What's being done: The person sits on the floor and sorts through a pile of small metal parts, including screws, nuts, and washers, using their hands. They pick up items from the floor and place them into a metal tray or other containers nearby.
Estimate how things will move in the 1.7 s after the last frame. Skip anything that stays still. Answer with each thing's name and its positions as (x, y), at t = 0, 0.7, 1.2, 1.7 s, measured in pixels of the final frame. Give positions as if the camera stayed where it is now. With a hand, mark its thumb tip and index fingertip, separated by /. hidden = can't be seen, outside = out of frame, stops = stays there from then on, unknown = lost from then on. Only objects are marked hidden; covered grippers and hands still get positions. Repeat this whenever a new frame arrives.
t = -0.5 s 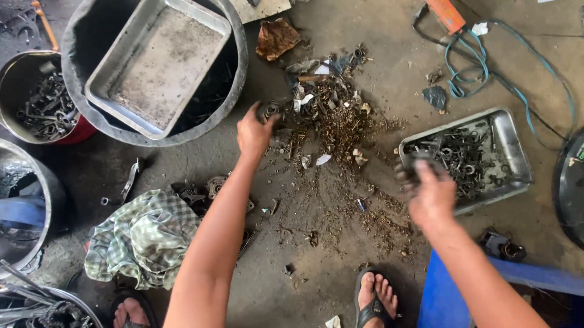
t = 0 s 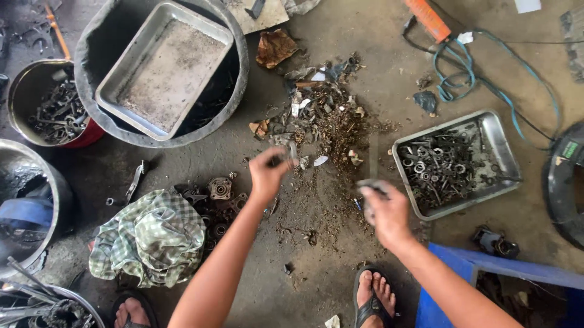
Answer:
thin metal rod: (374, 187) (335, 224) (308, 239) (280, 254)
dark round metal part: (276, 159) (275, 224) hidden hidden
left hand: (299, 161)/(292, 153) (292, 229)/(284, 217) (186, 223)/(230, 205) (199, 226)/(239, 204)
right hand: (366, 191)/(364, 184) (320, 220)/(324, 215) (300, 237)/(292, 238) (279, 259)/(270, 246)

